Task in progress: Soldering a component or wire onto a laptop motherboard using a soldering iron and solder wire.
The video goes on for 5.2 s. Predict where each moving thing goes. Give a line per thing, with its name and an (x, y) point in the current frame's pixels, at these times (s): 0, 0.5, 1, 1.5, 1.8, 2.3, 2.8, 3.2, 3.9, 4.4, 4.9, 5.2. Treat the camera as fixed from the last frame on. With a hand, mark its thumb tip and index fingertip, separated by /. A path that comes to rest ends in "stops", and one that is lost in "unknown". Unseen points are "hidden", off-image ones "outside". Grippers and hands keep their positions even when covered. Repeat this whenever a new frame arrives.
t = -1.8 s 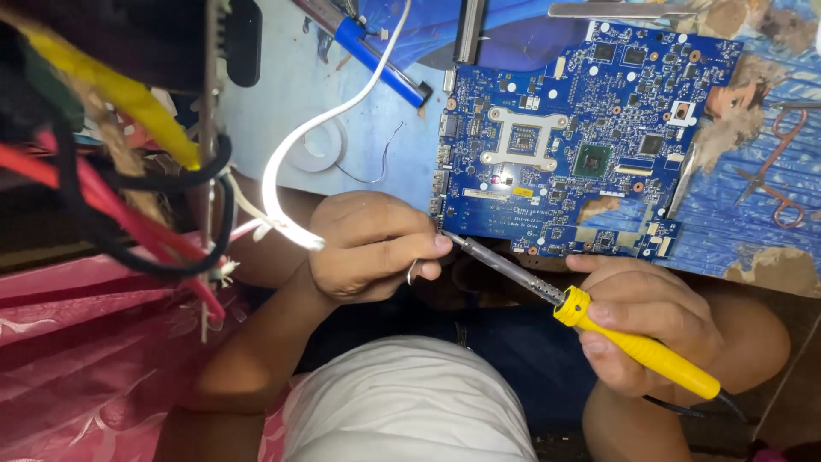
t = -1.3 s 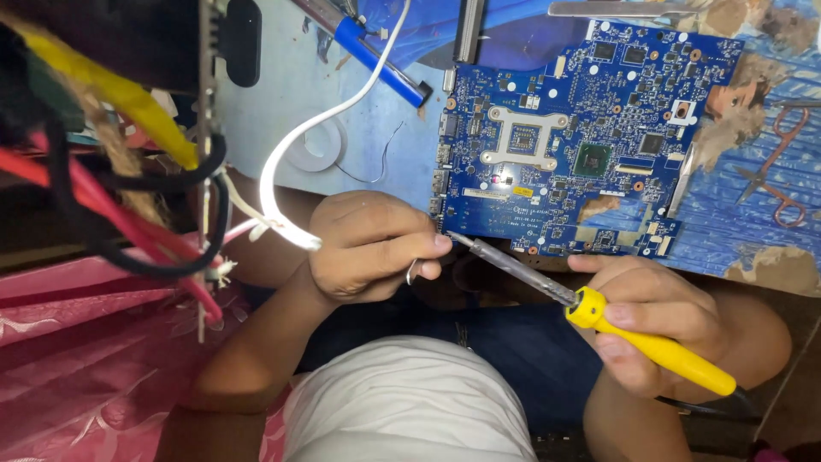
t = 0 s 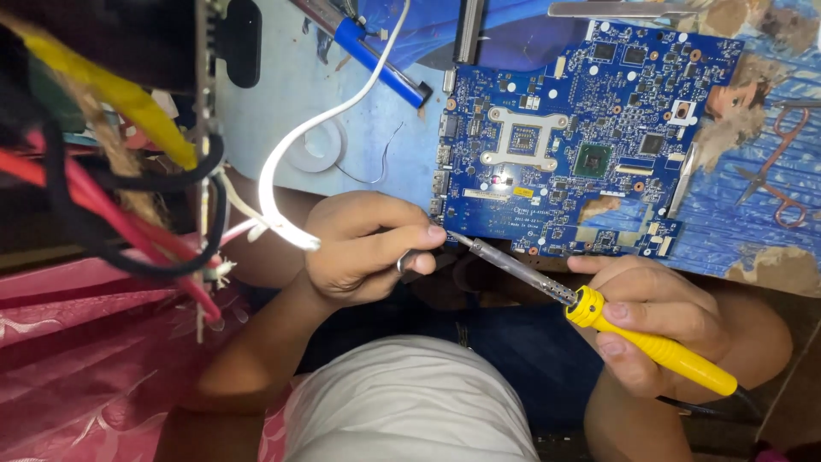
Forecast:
right hand: (607, 337)/(616, 313) (603, 337)/(611, 315) (594, 337)/(604, 313) (594, 339)/(601, 314) (604, 332)/(608, 311) (598, 331)/(607, 309) (589, 343)/(593, 324) (625, 337)/(629, 317) (616, 344)/(621, 318) (603, 336)/(613, 316) (599, 335)/(607, 314) (598, 338)/(603, 314)

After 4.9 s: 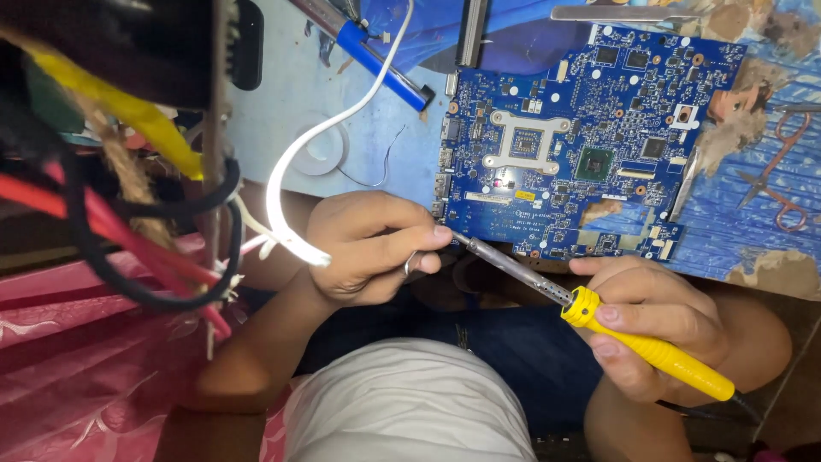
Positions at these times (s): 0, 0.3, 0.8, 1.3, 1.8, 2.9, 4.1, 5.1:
left hand: (437, 249)/(445, 231) (436, 247)/(446, 231) (439, 250)/(446, 231) (438, 248)/(446, 231) (439, 252)/(449, 233) (432, 254)/(445, 237) (435, 245)/(446, 228) (452, 230)/(414, 261)
right hand: (600, 337)/(608, 316) (599, 340)/(604, 316) (599, 335)/(606, 314) (595, 340)/(600, 318) (597, 337)/(599, 316) (621, 323)/(623, 306) (607, 326)/(612, 307) (607, 325)/(612, 305)

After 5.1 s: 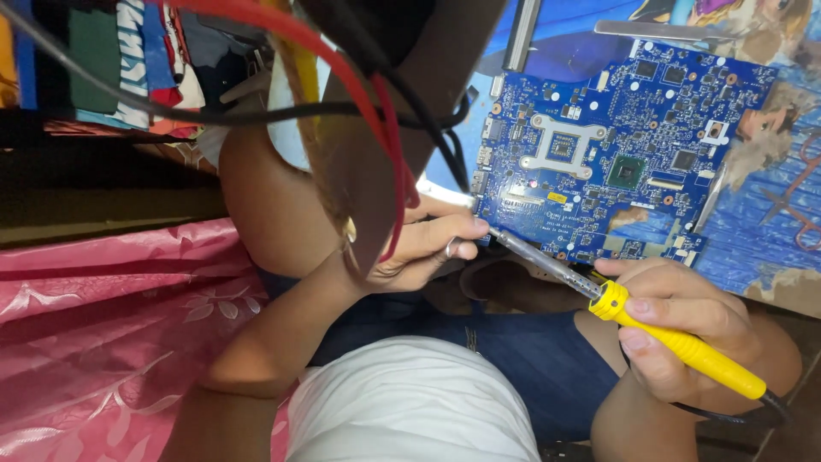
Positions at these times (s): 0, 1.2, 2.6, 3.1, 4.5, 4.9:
yellow-handled soldering iron: (612, 303) (613, 308) (634, 303) (632, 302) (641, 310) (639, 310)
left hand: (484, 226)/(445, 253) (470, 231)/(488, 220) (474, 238)/(492, 224) (470, 238)/(490, 220) (444, 233)/(449, 224) (431, 202)/(399, 206)
right hand: (628, 328)/(635, 308) (626, 336)/(629, 320) (657, 325)/(661, 313) (654, 326)/(662, 314) (664, 337)/(669, 323) (659, 335)/(665, 321)

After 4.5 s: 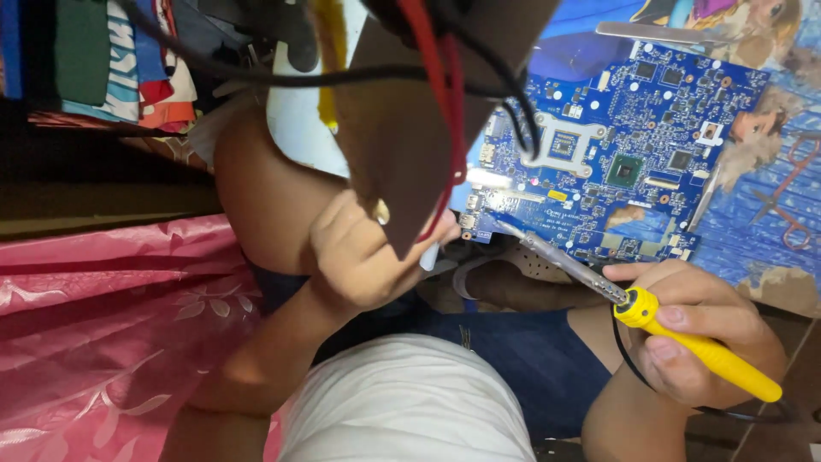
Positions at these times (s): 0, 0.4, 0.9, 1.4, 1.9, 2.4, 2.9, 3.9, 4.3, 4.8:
metal tweezers: (430, 254) hidden hidden hidden hidden (461, 139) stops
thin solder wire: hidden hidden hidden hidden hidden hidden hidden (445, 188) (445, 208) (449, 208)
left hand: (447, 229)/(451, 220) (434, 198)/(401, 202) (426, 188)/(356, 148) (280, 20)/(266, 48) (361, 180)/(339, 151) (374, 232)/(374, 223) (400, 210)/(405, 227) (431, 198)/(413, 171) (442, 216)/(429, 186) (448, 181)/(453, 159)

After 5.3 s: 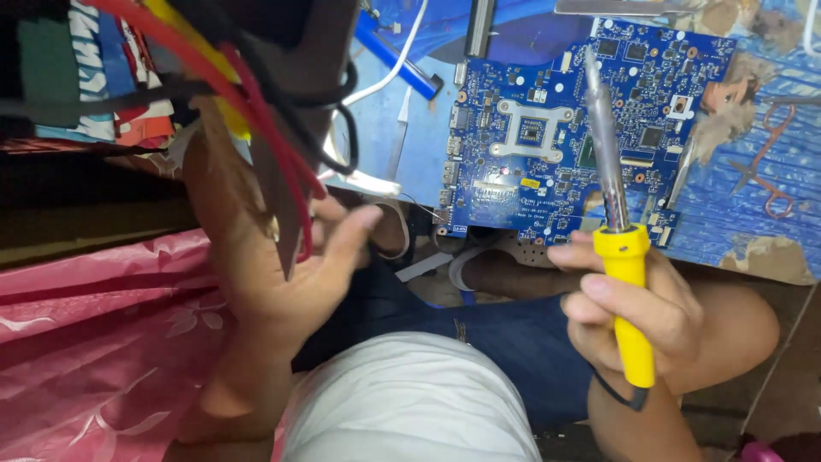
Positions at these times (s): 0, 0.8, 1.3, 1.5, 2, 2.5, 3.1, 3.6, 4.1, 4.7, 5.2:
yellow-handled soldering iron: (620, 237) (639, 197) (685, 188) (662, 187) (603, 212) (598, 227) (622, 212) (661, 330) (583, 319) (500, 241) (615, 301)
white solder spool: hidden (353, 207) (312, 234) hidden hidden hidden hidden hidden (262, 116) stops
thin solder wire: (417, 205) (445, 204) (435, 203) (450, 189) (418, 188) (417, 204) (385, 196) (370, 209) (352, 207) (355, 207) (340, 203)
left hand: (377, 203)/(209, 117) (363, 211)/(369, 173) (349, 202)/(348, 201) (296, 151)/(241, 103) (445, 264)/(451, 224) (466, 244)/(469, 231) (433, 229)/(440, 238) (425, 245)/(423, 242) (434, 247)/(419, 246) (448, 247)/(422, 248) (430, 242)/(413, 243)
right hand: (586, 288)/(586, 261) (551, 231)/(561, 252) (588, 210)/(600, 240) (563, 214)/(564, 236) (505, 254)/(534, 267) (507, 262)/(540, 282) (536, 254)/(572, 270) (650, 340)/(704, 401) (606, 354)/(612, 326) (465, 286)/(485, 288) (631, 354)/(633, 331)

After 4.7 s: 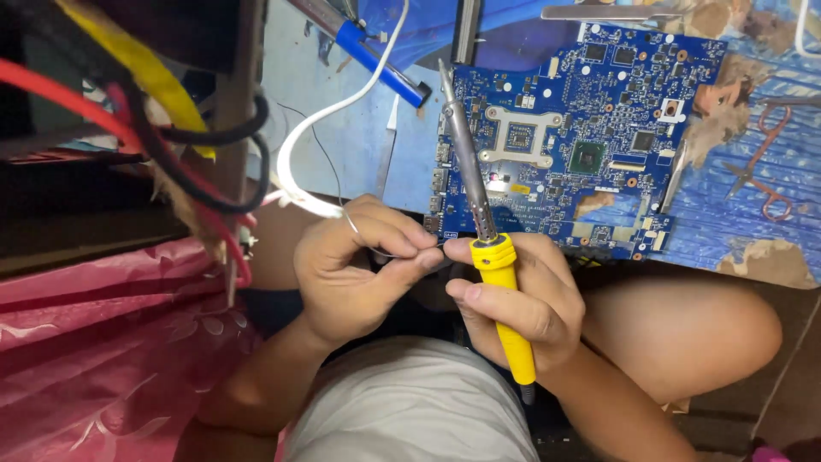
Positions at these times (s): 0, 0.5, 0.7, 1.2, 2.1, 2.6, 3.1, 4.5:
yellow-handled soldering iron: (490, 246) (609, 306) (597, 313) (569, 326) (558, 322) stops
left hand: (440, 252)/(412, 253) (422, 247)/(405, 248) (421, 248)/(410, 250) (428, 253)/(416, 256) (432, 251)/(419, 253) (430, 254)/(419, 254) (431, 253)/(420, 252) (433, 247)/(421, 247)
right hand: (456, 292)/(474, 293) (625, 360)/(626, 336) (629, 367)/(620, 342) (603, 369)/(575, 346) (588, 364)/(560, 340) (590, 362)/(562, 339) (596, 359)/(568, 338) (593, 353)/(571, 337)

